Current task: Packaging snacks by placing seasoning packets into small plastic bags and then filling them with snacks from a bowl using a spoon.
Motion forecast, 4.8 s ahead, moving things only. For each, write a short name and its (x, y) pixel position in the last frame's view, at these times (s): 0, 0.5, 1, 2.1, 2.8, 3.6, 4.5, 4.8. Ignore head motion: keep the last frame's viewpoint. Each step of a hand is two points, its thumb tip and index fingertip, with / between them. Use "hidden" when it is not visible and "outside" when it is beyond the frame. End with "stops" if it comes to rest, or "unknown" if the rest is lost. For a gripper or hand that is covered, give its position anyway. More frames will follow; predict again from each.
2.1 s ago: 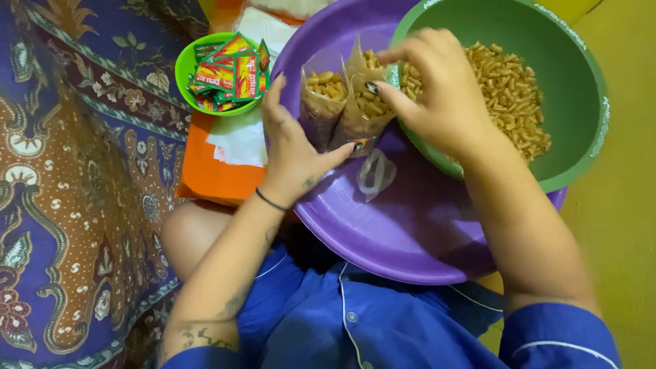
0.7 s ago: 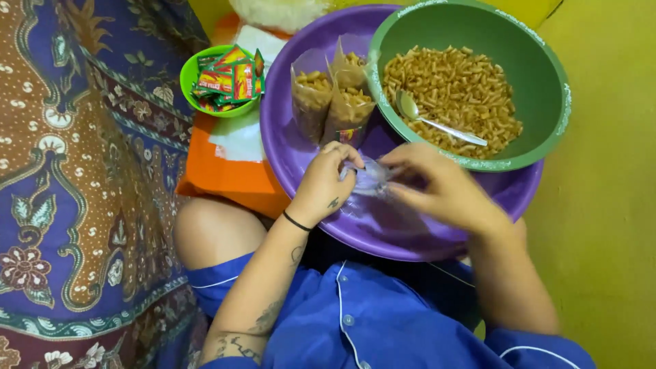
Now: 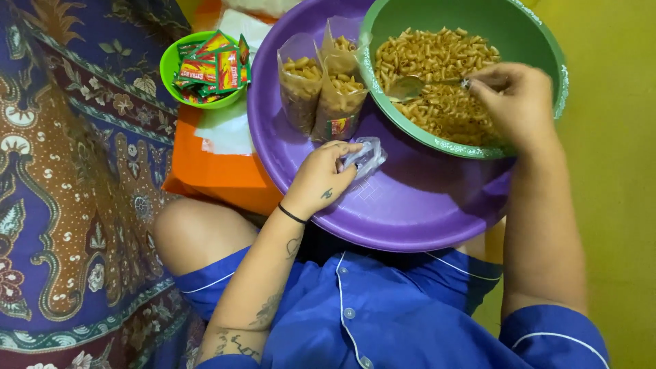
small clear plastic bag: (366, 159) (365, 160) (365, 163) (356, 165) (343, 153) (351, 164) (354, 177) (356, 178)
metal spoon: (443, 83) (458, 88) (475, 81) (379, 154) (369, 204) (374, 166) (392, 177) (398, 175)
left hand: (351, 170)/(360, 151) (349, 171)/(363, 151) (350, 172)/(363, 152) (343, 170)/(354, 147) (335, 158)/(342, 131) (339, 167)/(352, 142) (341, 164)/(336, 166) (340, 168)/(359, 169)
right hand: (474, 87)/(473, 78) (478, 76)/(468, 78) (506, 63)/(495, 64) (395, 155)/(387, 146) (383, 204)/(378, 206) (386, 177)/(375, 166) (406, 181)/(407, 189) (405, 179)/(402, 187)

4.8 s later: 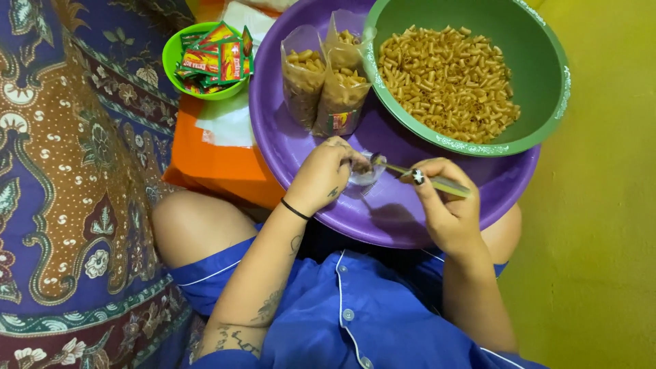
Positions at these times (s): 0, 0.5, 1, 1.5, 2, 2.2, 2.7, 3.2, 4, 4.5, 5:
small clear plastic bag: (362, 174) (358, 170) (356, 179) (362, 176) (367, 163) (367, 163) (367, 164) (368, 164) (359, 161) (359, 162) (359, 169)
metal spoon: (406, 172) (394, 177) (394, 185) (403, 178) (449, 166) (517, 105) (492, 114) (509, 102) (381, 144) (391, 156) (390, 170)
left hand: (345, 164)/(365, 166) (350, 162)/(356, 154) (350, 166)/(358, 154) (345, 164)/(359, 169) (347, 162)/(364, 147) (347, 162)/(362, 144) (347, 164)/(361, 148) (348, 165)/(362, 148) (345, 164)/(354, 146) (343, 165)/(355, 146) (351, 165)/(351, 155)
right hand: (412, 176)/(408, 184) (401, 181)/(400, 189) (399, 187)/(400, 198) (412, 181)/(412, 192) (456, 169)/(455, 178) (562, 112)/(554, 112) (517, 99)/(508, 108) (552, 78)/(537, 88) (387, 133)/(390, 133) (399, 156)/(399, 162) (394, 172)/(391, 181)

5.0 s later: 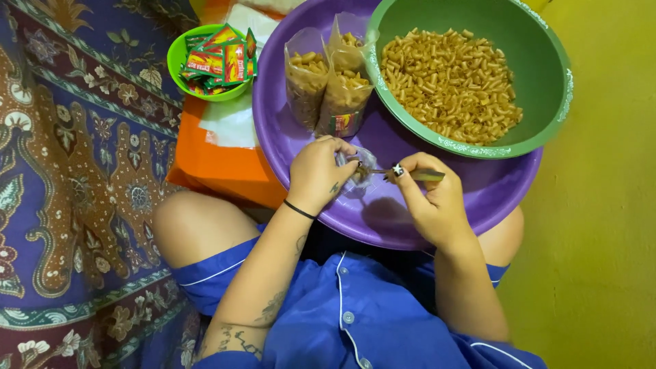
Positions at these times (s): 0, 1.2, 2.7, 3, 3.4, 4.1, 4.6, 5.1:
metal spoon: (390, 171) (386, 178) (483, 78) (471, 77) (454, 89) (470, 87) (446, 126) (388, 167)
left hand: (351, 167)/(351, 157) (346, 165)/(354, 172) (350, 166)/(357, 148) (351, 164)/(357, 149) (350, 164)/(359, 149) (350, 165)/(358, 150) (349, 165)/(359, 147) (347, 166)/(358, 153)
right hand: (393, 174)/(391, 182) (391, 175)/(390, 187) (513, 72)/(506, 68) (493, 72)/(490, 68) (477, 79)/(465, 81) (499, 70)/(490, 73) (470, 108)/(467, 105) (396, 170)/(397, 173)

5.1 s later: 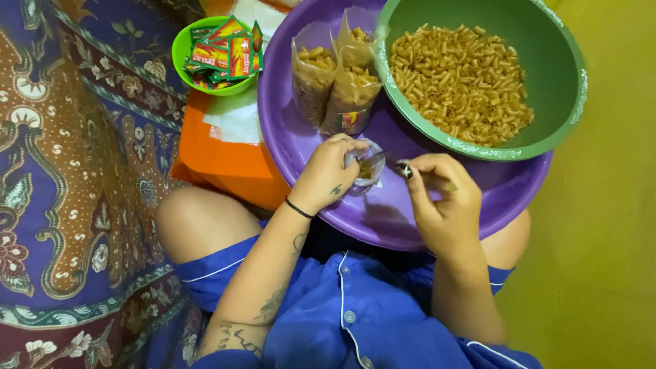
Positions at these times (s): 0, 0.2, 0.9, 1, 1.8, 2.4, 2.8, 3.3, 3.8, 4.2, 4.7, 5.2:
small clear plastic bag: (367, 167) (368, 168) (365, 167) (365, 167) (363, 167) (361, 167) (366, 153) (364, 158) stops
metal spoon: (399, 165) (403, 166) (398, 170) (401, 167) (402, 165) (404, 163) (469, 139) (471, 90) (468, 96) (485, 82) (449, 118) (388, 152)
left hand: (355, 163)/(366, 149) (355, 163)/(356, 156) (351, 160)/(363, 156) (348, 157)/(363, 155) (344, 159)/(364, 155) (344, 158)/(353, 158) (348, 153)/(367, 136) (348, 157)/(365, 139) (348, 160)/(364, 142) stops
right hand: (407, 168)/(407, 171) (410, 168)/(407, 176) (406, 169)/(403, 181) (408, 168)/(405, 180) (413, 162)/(408, 175) (414, 163)/(408, 177) (499, 139)/(499, 138) (495, 77)/(482, 83) (500, 79)/(483, 85) (530, 62)/(513, 69) (488, 91)/(475, 101) (400, 139)/(393, 140)

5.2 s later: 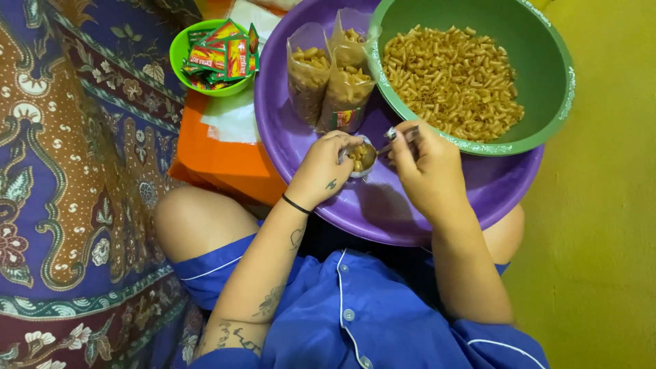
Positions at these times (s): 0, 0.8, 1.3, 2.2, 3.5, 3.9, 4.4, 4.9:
metal spoon: (384, 150) (391, 162) (390, 167) (390, 166) (396, 165) (392, 163) (394, 163) (399, 161)
left hand: (345, 160)/(362, 143) (352, 160)/(355, 154) (344, 158)/(354, 154) (342, 160)/(359, 157) (343, 158)/(350, 161) (339, 155)/(357, 143) (339, 156)/(346, 151) (341, 157)/(338, 156)
right hand: (396, 137)/(390, 138) (399, 164)/(400, 173) (397, 165)/(399, 177) (401, 165)/(402, 176) (407, 166)/(409, 175) (400, 164)/(401, 175) (402, 165)/(404, 175) (410, 160)/(409, 171)

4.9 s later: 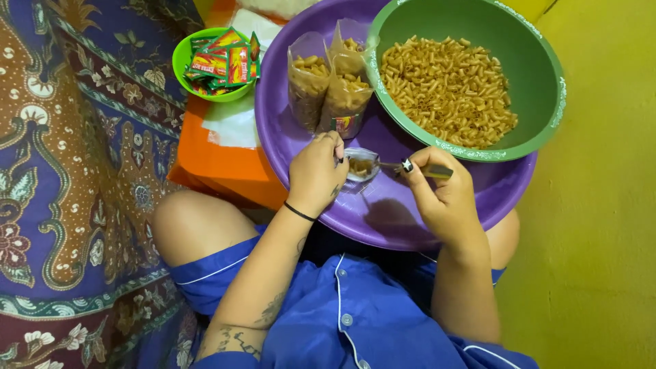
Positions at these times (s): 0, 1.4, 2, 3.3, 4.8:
metal spoon: (397, 166) (443, 86) (457, 89) (384, 160) (385, 167)
left hand: (340, 162)/(337, 161) (345, 166)/(359, 150) (345, 167)/(359, 149) (347, 166)/(360, 150) (359, 169)/(356, 155)
right hand: (407, 165)/(407, 176) (467, 80)/(460, 79) (489, 72)/(476, 77) (393, 151)/(392, 151) (378, 171)/(379, 168)

